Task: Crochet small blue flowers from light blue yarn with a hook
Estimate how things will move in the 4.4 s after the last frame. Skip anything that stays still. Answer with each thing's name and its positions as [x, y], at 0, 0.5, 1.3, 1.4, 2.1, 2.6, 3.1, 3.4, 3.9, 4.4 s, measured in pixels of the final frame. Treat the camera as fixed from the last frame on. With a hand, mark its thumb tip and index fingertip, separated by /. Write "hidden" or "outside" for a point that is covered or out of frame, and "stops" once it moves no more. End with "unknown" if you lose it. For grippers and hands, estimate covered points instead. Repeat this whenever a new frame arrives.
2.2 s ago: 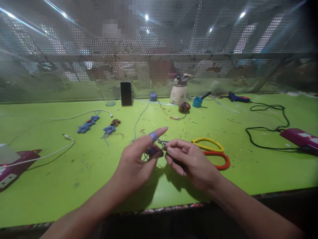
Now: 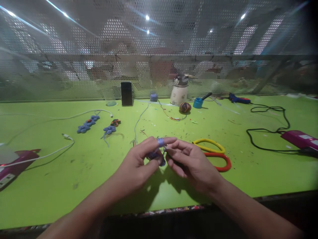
light blue crocheted flower: [157, 157] [152, 155] [157, 157] [157, 154] [157, 162] [156, 157] [159, 156] [162, 157] [161, 160] [163, 162]
green-handled crochet hook: [172, 157] [171, 152] [172, 156] [171, 154] [171, 153] [170, 158] [173, 152] [174, 151] [171, 150] [174, 153]
left hand: [164, 156]/[175, 139] [153, 150]/[155, 134] [163, 157]/[150, 116] [164, 155]/[145, 117] [166, 163]/[160, 124] [162, 159]/[153, 120] [164, 151]/[151, 119] [167, 153]/[155, 124] [164, 157]/[154, 123] [163, 159]/[155, 123]
right hand: [166, 149]/[166, 152] [172, 156]/[171, 156] [166, 146]/[167, 151] [168, 148]/[169, 152] [170, 151]/[170, 155] [164, 154]/[159, 149] [167, 150]/[160, 145] [173, 152]/[165, 149] [165, 158]/[168, 157] [168, 162]/[171, 160]

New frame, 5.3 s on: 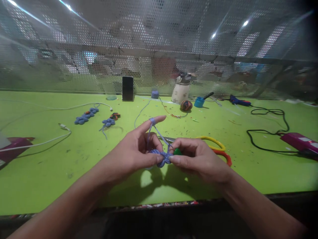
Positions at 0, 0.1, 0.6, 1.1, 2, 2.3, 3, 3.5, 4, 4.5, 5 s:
green-handled crochet hook: [175, 150] [176, 150] [175, 151] [175, 151] [176, 145] [178, 147] [176, 153] [177, 151] [179, 150] [183, 150] [183, 151]
left hand: [170, 161]/[164, 117] [169, 159]/[164, 117] [168, 159]/[165, 120] [170, 157]/[164, 121] [167, 156]/[161, 120] [167, 156]/[163, 122] [166, 155]/[164, 124] [165, 154]/[163, 124] [162, 147]/[165, 129] [169, 161]/[166, 129] [167, 156]/[166, 129]
right hand: [168, 158]/[171, 157] [168, 159]/[171, 158] [168, 160]/[171, 158] [167, 159]/[170, 156] [174, 150]/[167, 144] [180, 152]/[169, 146] [187, 155]/[168, 154] [187, 153]/[169, 151] [186, 152]/[168, 151] [183, 152]/[169, 149] [185, 153]/[170, 155]

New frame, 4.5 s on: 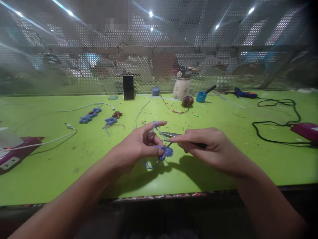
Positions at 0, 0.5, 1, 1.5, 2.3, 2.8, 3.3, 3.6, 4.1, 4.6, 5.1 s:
light blue crocheted flower: [165, 153] [162, 147] [159, 144] [160, 144] [160, 142] [160, 139] [158, 132] [158, 130] [156, 135] [157, 141] [159, 147]
green-handled crochet hook: [183, 142] [182, 143] [173, 142] [172, 143] [171, 141] [171, 138] [167, 133] [171, 133] [167, 137] [174, 139] [172, 144]
left hand: [169, 153]/[166, 124] [167, 149]/[166, 124] [164, 143]/[163, 121] [165, 142]/[164, 121] [162, 141]/[163, 120] [160, 138]/[161, 118] [159, 134]/[152, 112] [157, 134]/[149, 108] [162, 133]/[145, 107] [161, 136]/[152, 112] [165, 144]/[167, 125]
right hand: [182, 144]/[168, 142] [184, 145]/[170, 148] [187, 141]/[168, 145] [190, 144]/[170, 146] [190, 144]/[171, 143] [184, 143]/[171, 143] [185, 142]/[165, 130] [178, 139]/[161, 129] [158, 130]/[158, 131] [183, 139]/[174, 144] [168, 144]/[166, 150]

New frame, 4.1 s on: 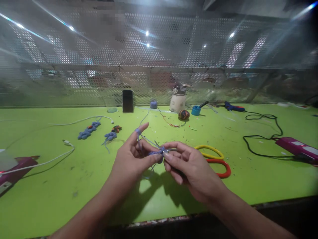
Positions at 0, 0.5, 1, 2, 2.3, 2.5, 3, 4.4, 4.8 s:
light blue crocheted flower: [158, 155] [160, 161] [162, 168] [160, 162] [160, 162] [160, 161] [160, 162] [163, 165] [162, 166]
green-handled crochet hook: [169, 158] [175, 159] [173, 165] [180, 159] [181, 158] [180, 157] [176, 158] [173, 156] [173, 158]
left hand: [165, 154]/[146, 125] [164, 158]/[153, 131] [168, 166]/[169, 146] [167, 161]/[166, 147] [166, 161]/[165, 145] [165, 160]/[164, 144] [168, 162]/[153, 128] [166, 162]/[151, 130] [163, 161]/[153, 136]
right hand: [161, 152]/[160, 151] [184, 160]/[176, 164] [171, 165]/[168, 170] [179, 160]/[170, 158] [181, 160]/[173, 159] [182, 159]/[174, 159] [172, 160]/[163, 152] [167, 164]/[165, 152] [166, 166]/[165, 153]

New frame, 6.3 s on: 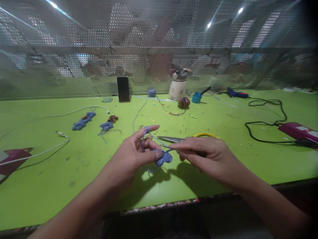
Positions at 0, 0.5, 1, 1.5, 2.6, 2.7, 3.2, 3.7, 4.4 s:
light blue crocheted flower: [163, 158] [163, 160] [162, 151] [161, 154] [161, 158] [162, 158] [162, 157] [162, 157] [160, 151]
left hand: [169, 152]/[158, 128] [169, 156]/[157, 119] [167, 146]/[157, 124] [165, 146]/[160, 128] [165, 151]/[165, 136] [166, 151]/[165, 136] [166, 150]/[164, 135] [166, 151]/[164, 136] [164, 149]/[164, 135]
right hand: [180, 152]/[168, 149] [175, 153]/[168, 149] [172, 143]/[168, 137] [175, 148]/[168, 140] [187, 152]/[167, 153] [187, 152]/[167, 154] [186, 152]/[167, 153] [185, 153]/[166, 155] [183, 153]/[163, 151]

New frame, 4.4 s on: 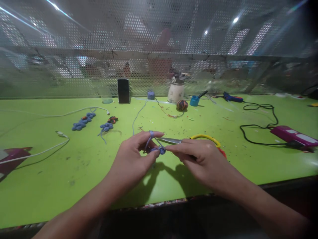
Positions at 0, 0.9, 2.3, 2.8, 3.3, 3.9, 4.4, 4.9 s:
light blue crocheted flower: [158, 151] [159, 154] [160, 158] [161, 158] [161, 160] [176, 177] hidden hidden
green-handled crochet hook: [175, 152] [172, 152] [174, 154] [176, 152] [176, 157] [196, 170] hidden hidden
left hand: [162, 149]/[163, 135] [164, 151]/[158, 127] [164, 156]/[158, 163] [166, 155]/[152, 121] [169, 157]/[148, 116] [170, 153]/[173, 127] [157, 214]/[152, 226] unknown
right hand: [181, 153]/[162, 151] [177, 154]/[162, 149] [169, 156]/[162, 152] [172, 151]/[168, 147] [171, 154]/[166, 149] [190, 171]/[180, 157] unknown

